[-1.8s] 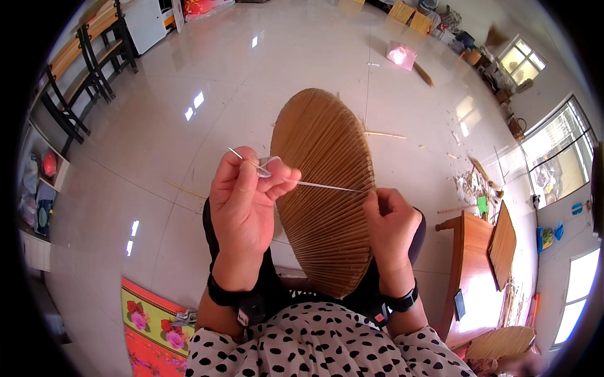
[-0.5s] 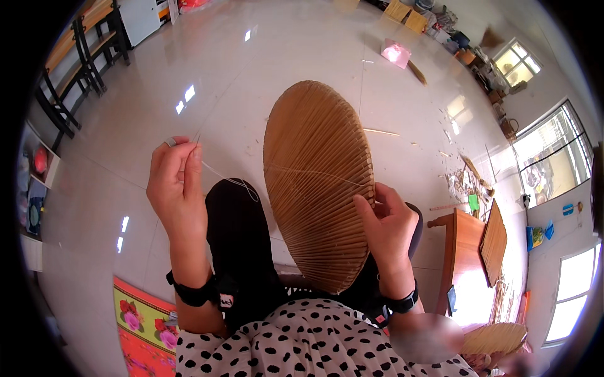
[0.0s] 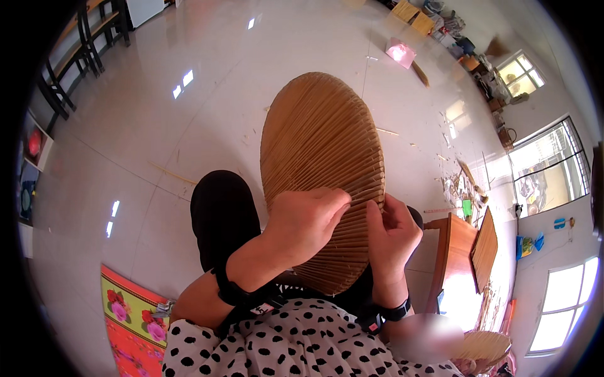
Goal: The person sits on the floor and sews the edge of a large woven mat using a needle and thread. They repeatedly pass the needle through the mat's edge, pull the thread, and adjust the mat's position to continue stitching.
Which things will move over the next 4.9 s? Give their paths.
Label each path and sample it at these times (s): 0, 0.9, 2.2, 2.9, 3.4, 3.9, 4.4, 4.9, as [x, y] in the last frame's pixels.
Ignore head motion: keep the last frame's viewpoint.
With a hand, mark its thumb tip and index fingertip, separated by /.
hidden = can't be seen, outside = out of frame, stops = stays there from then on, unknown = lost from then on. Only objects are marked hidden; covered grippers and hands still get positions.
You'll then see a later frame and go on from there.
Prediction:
round woven straw mat: [323, 177] [322, 176] [293, 175] [295, 180] [294, 181] [295, 182] [296, 181] [300, 178]
sewing needle with white thread: [353, 201] [365, 196] [282, 209] [249, 228] [245, 233] [237, 236] [246, 227] hidden
left hand: [342, 206]/[345, 199] [346, 206]/[358, 194] [265, 216]/[280, 207] [237, 235]/[249, 225] [240, 235]/[241, 231] [231, 236]/[231, 234] [238, 229]/[234, 218] [235, 174]/[260, 157]
right hand: [370, 203]/[381, 195] [370, 205]/[380, 198] [298, 245]/[311, 208] [288, 266]/[287, 228] [284, 266]/[288, 232] [284, 267]/[289, 231] [286, 265]/[290, 231] [294, 250]/[300, 219]

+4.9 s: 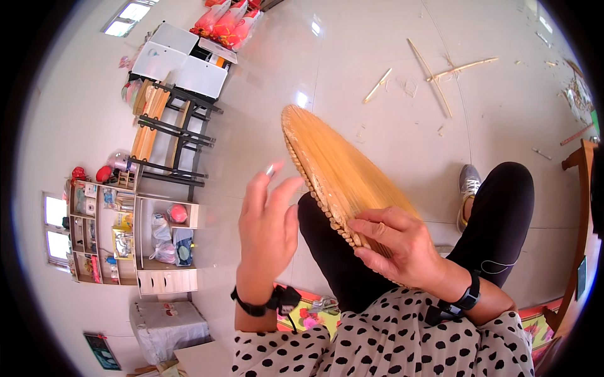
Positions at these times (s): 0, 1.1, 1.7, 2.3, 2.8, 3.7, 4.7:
round woven straw mat: [349, 187] [414, 151] [441, 174] [441, 171] [434, 162] stops
sewing needle with white thread: hidden hidden hidden [452, 230] [448, 230] [377, 206] [414, 225]
left hand: [291, 206]/[298, 190] [402, 185]/[390, 182] [440, 251]/[438, 235] [448, 232]/[446, 230] [436, 230]/[439, 226] [361, 203]/[369, 203] [407, 226]/[407, 224]
right hand: [361, 252]/[355, 226] [420, 171]/[431, 144] [464, 209]/[483, 198] [458, 221]/[480, 202] [457, 221]/[475, 201] [456, 219]/[473, 203] [455, 225]/[472, 209]

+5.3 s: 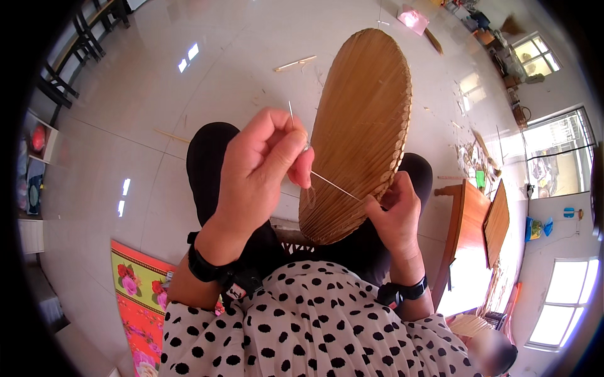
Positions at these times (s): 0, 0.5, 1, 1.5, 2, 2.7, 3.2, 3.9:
round woven straw mat: [359, 135] [356, 132] [351, 129] [362, 131] [361, 130] [365, 130] [364, 130] [349, 125]
sewing needle with white thread: [292, 116] [294, 111] [345, 172] [372, 198] [373, 202] [376, 193] [375, 194] [354, 183]
left hand: [297, 130]/[300, 143] [287, 120]/[291, 129] [336, 172]/[335, 171] [365, 197]/[362, 191] [364, 200]/[364, 202] [361, 197]/[365, 190] [357, 200]/[364, 193] [339, 185]/[348, 179]
right hand: [368, 196]/[384, 185] [372, 198]/[387, 186] [375, 193]/[388, 185] [375, 202]/[391, 184] [372, 203]/[388, 186] [376, 202]/[388, 190] [374, 202]/[386, 190] [353, 196]/[368, 175]

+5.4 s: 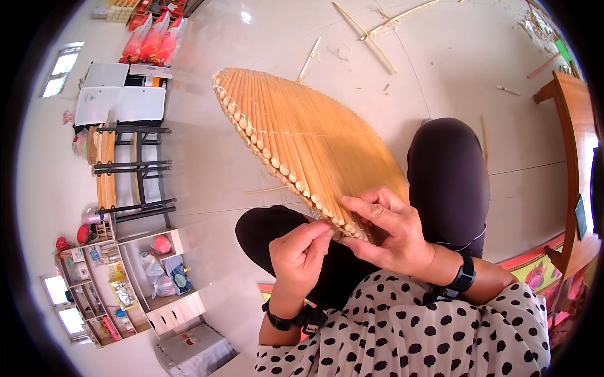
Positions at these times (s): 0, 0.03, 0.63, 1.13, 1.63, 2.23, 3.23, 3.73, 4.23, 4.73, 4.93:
round woven straw mat: [319, 153] [319, 152] [321, 151] [321, 152] [319, 154] [320, 154] [320, 154] [305, 144] [316, 163] [330, 146] [348, 156]
left hand: [327, 230]/[328, 224] [327, 231]/[328, 225] [326, 227]/[326, 224] [327, 226]/[325, 227] [327, 227]/[325, 227] [325, 224]/[325, 227] [332, 222]/[318, 225] [263, 204]/[253, 175] [299, 169]/[289, 159] [318, 173]/[298, 170] [350, 206]/[327, 182]
right hand: [351, 240]/[344, 199] [351, 240]/[344, 200] [349, 243]/[342, 203] [348, 243]/[341, 203] [349, 243]/[341, 205] [349, 240]/[342, 203] [350, 236]/[343, 201] [353, 209]/[348, 178] [380, 175]/[370, 147] [347, 157]/[355, 131] [350, 168]/[366, 138]

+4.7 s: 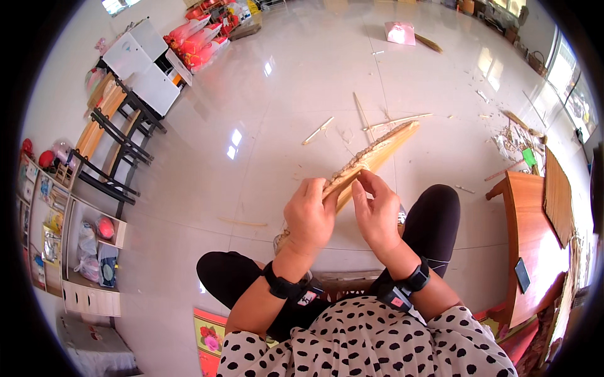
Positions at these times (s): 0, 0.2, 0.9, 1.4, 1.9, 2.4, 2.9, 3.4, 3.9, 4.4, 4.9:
round woven straw mat: [347, 176] [359, 183] [326, 193] [310, 193] [304, 194] [327, 193] [323, 190] [335, 186] [336, 175] [353, 177] [356, 181]
sewing needle with white thread: hidden hidden [339, 189] [335, 206] [330, 225] [357, 202] [354, 202] hidden hidden hidden hidden
left hand: [333, 191]/[325, 183] [349, 217]/[344, 192] [359, 248]/[356, 221] [328, 202]/[331, 217] [326, 218]/[320, 235] [322, 225]/[321, 219] [351, 205]/[348, 200] [345, 188]/[341, 176] [366, 175]/[361, 175] [233, 210]/[235, 208] [263, 328]/[265, 330]
right hand: [355, 186]/[362, 174] [359, 189]/[368, 179] [346, 188]/[360, 194] [339, 206]/[352, 215] [333, 222]/[347, 229] [360, 202]/[369, 209] [356, 201]/[363, 206] [368, 176]/[376, 188] [384, 159]/[386, 160] [396, 144]/[401, 146] [402, 140]/[407, 143]

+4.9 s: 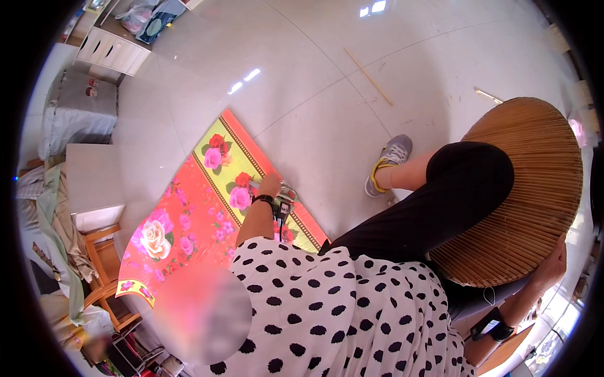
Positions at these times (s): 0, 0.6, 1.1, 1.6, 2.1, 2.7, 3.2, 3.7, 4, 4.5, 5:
round woven straw mat: [514, 193] [518, 195] [534, 198] [543, 203] [546, 204] [537, 197] [524, 177] [528, 181] [542, 198] [547, 212] [546, 212]
small grey-white cloth: [269, 185] [337, 133] [541, 239] [561, 238] [567, 252] [543, 209] [546, 213] [539, 196] [456, 193] [437, 207] [437, 207]
left hand: [277, 180]/[276, 182] [326, 118]/[329, 123] [524, 213]/[529, 212] [523, 212]/[538, 217] [515, 205]/[518, 200] [516, 128]/[514, 129] [506, 134]/[504, 123] [494, 94]/[489, 93] [393, 116]/[392, 114] [370, 162]/[387, 149] [528, 221]/[537, 218]
right hand: [564, 235]/[557, 232] [547, 235]/[540, 242] [540, 232]/[533, 241] [537, 230]/[532, 242] [537, 227]/[530, 238] [526, 193]/[522, 195] [505, 172]/[509, 175] [510, 183]/[519, 183] [521, 213]/[525, 212] [541, 220]/[533, 233] [544, 232]/[536, 238]

